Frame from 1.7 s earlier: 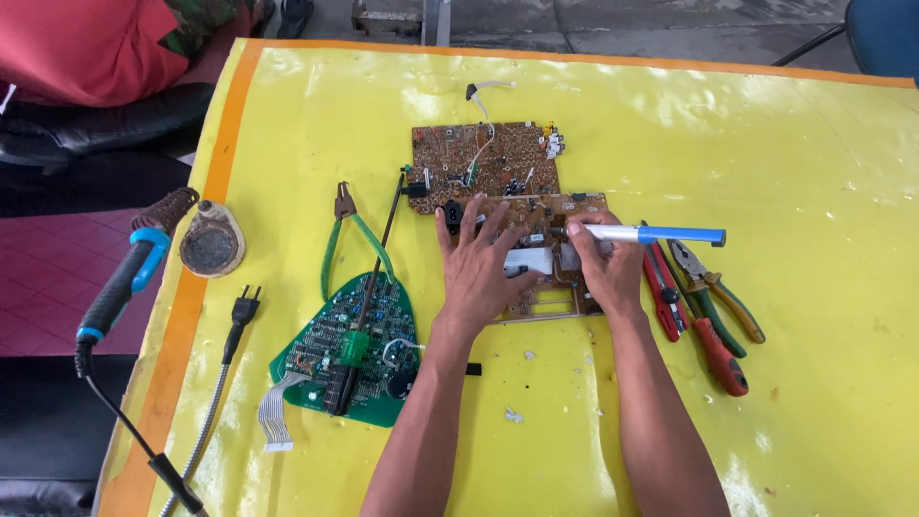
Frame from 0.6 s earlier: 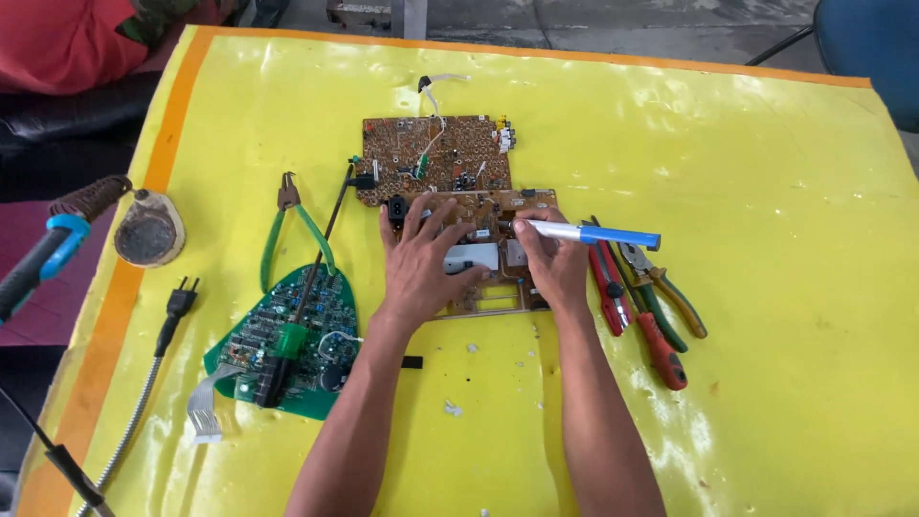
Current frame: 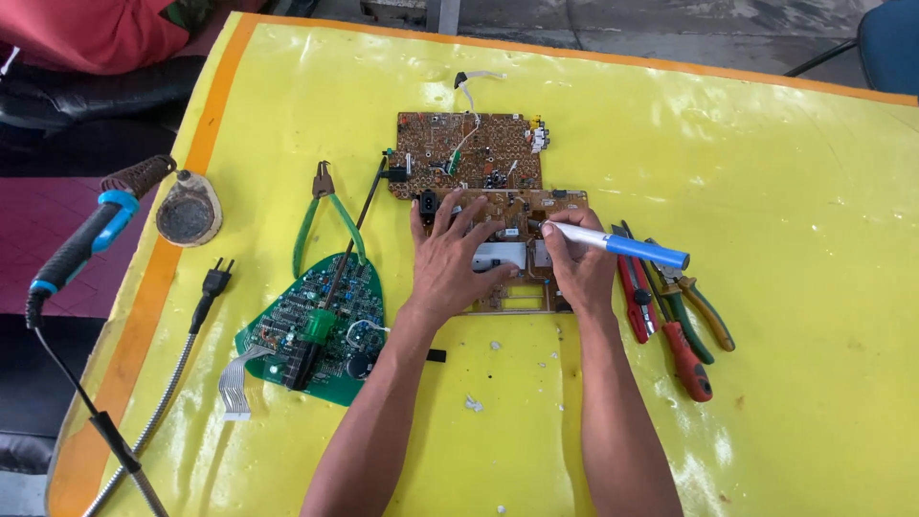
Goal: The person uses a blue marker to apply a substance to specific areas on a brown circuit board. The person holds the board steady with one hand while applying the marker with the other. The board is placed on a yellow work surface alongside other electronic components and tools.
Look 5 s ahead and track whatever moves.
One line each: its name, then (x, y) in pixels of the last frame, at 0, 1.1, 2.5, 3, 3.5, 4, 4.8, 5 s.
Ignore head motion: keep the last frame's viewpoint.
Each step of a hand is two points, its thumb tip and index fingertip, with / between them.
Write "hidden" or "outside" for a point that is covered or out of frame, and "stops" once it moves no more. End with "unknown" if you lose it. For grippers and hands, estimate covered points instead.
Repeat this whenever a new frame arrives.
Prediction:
blue and white marker: (615, 244) (609, 234) (604, 230) (602, 238) (605, 237) (588, 244) (611, 238) (605, 231)
left hand: (518, 267)/(502, 229) (510, 243)/(495, 226) (498, 237)/(489, 225) (488, 230)/(489, 229) (487, 233)/(487, 231) (498, 235)/(489, 231) (486, 244)/(491, 228) (488, 245)/(492, 229)

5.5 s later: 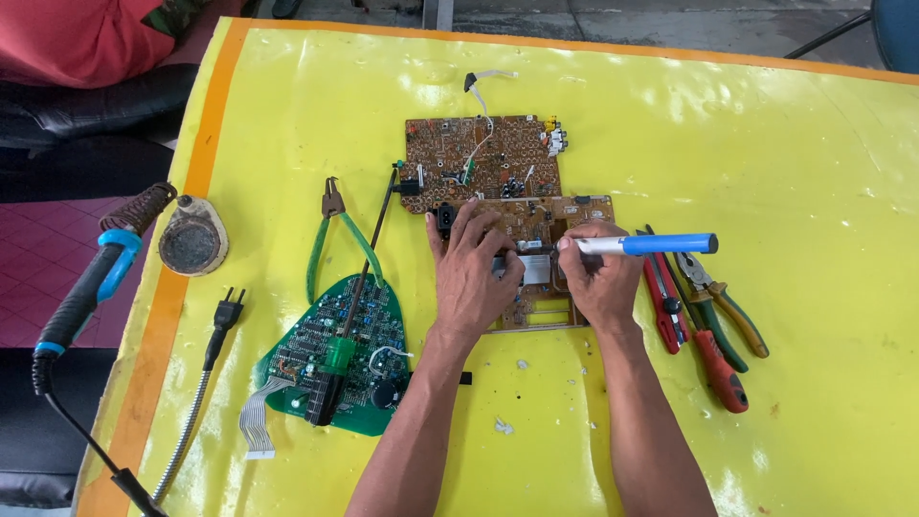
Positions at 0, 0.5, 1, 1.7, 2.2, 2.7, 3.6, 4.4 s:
left hand: (511, 257)/(510, 252) (518, 256)/(513, 254) (520, 254)/(511, 254) (521, 255)/(508, 252) (521, 252)/(510, 246) (524, 250)/(510, 247) stops

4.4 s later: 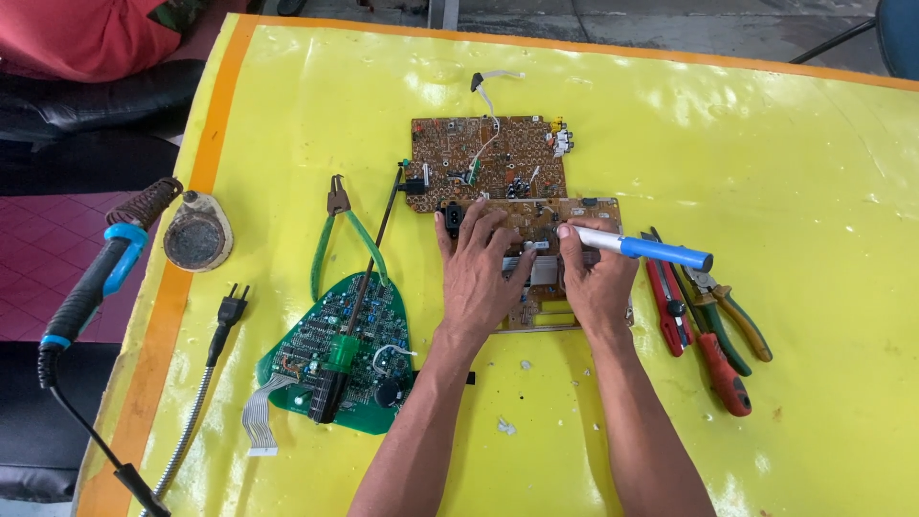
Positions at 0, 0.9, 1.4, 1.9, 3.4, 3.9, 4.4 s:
blue and white marker: (633, 247) (711, 238) (686, 237) (678, 250) (664, 250) (665, 247) (665, 241)
left hand: (533, 251)/(518, 245) (534, 250)/(523, 240) (541, 253)/(523, 239) (541, 254)/(523, 233) (541, 253)/(524, 230) (541, 255)/(522, 230) (542, 255)/(516, 225)
right hand: (564, 226)/(568, 225) (633, 227)/(629, 233) (614, 226)/(613, 232) (613, 216)/(614, 215) (603, 218)/(611, 210) (593, 224)/(599, 218) (598, 221)/(598, 217)

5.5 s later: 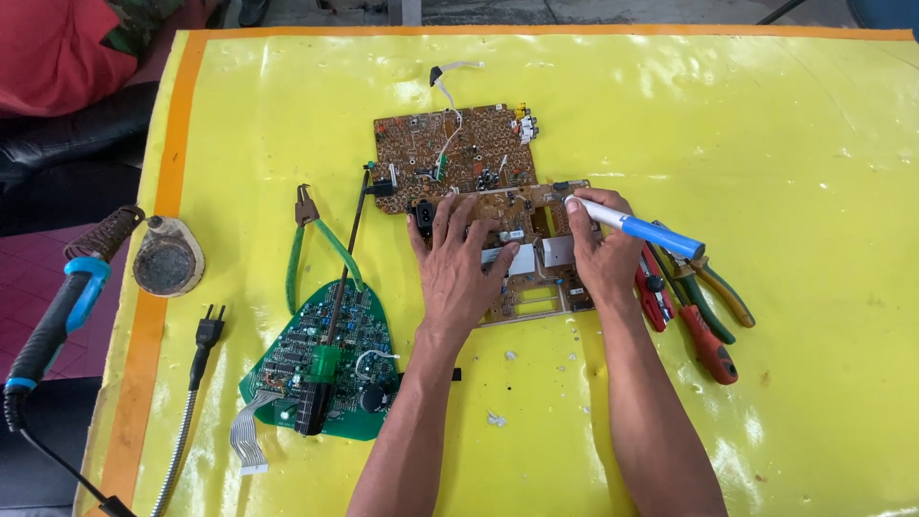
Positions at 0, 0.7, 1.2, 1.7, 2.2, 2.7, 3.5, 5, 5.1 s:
blue and white marker: (633, 227) (618, 226) (611, 227) (613, 229) (615, 224) (616, 221) (611, 223) (585, 226) (584, 230)
right hand: (571, 199)/(573, 195) (543, 211)/(549, 207) (536, 221)/(540, 219) (544, 210)/(549, 209) (546, 212)/(548, 212) (546, 212)/(548, 214) (541, 212)/(545, 213) (515, 224)/(519, 224) (516, 220)/(521, 218)

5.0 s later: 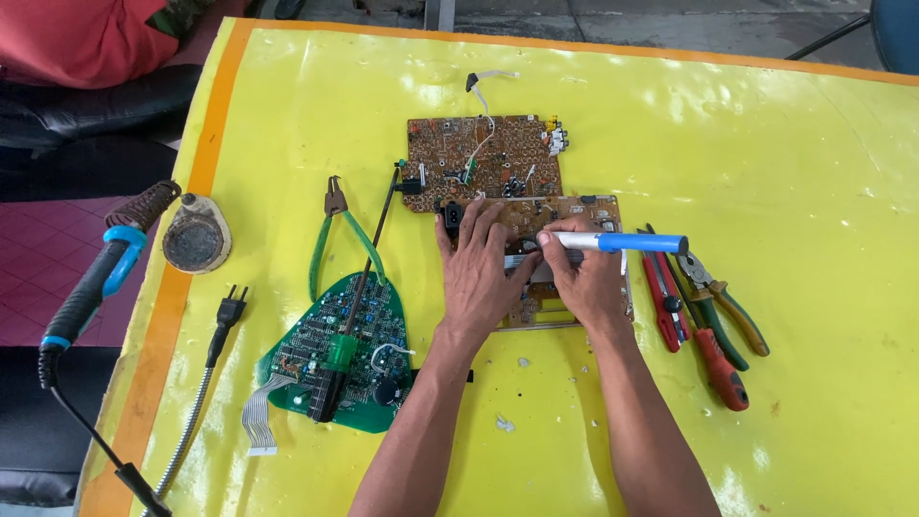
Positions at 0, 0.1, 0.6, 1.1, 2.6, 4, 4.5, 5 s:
blue and white marker: (610, 241) (609, 245) (603, 245) (596, 251) (588, 247) (577, 256) (589, 249) (590, 253)
left hand: (540, 257)/(511, 245) (538, 256)/(511, 246) (537, 260)/(510, 224) (531, 269)/(486, 211) (481, 244)/(472, 209) stops
right hand: (541, 233)/(544, 234) (543, 229)/(546, 227) (537, 233)/(540, 229) (531, 234)/(540, 225) (527, 243)/(519, 236) (524, 236)/(520, 228) (531, 241)/(525, 239) (533, 237)/(527, 235)

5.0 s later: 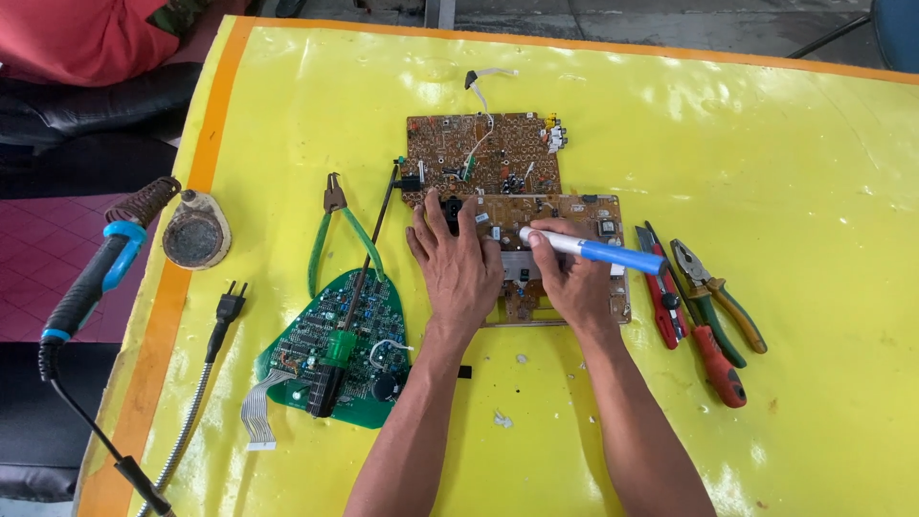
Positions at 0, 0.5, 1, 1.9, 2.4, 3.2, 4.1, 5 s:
blue and white marker: (590, 250) (599, 243) (603, 236) (588, 242) (575, 271) (623, 275) (667, 289) (689, 274)
left hand: (482, 243)/(473, 204) (496, 252)/(474, 207) (503, 250)/(472, 205) (506, 247)/(472, 206) (504, 241)/(473, 204) (494, 231)/(462, 195) (528, 272)/(487, 220) (526, 266)/(488, 222)
right hand: (533, 234)/(528, 231) (540, 234)/(537, 234) (545, 234)/(540, 235) (527, 232)/(531, 229) (526, 239)/(522, 229) (557, 260)/(553, 246) (604, 255)/(600, 238) (618, 257)/(617, 263)

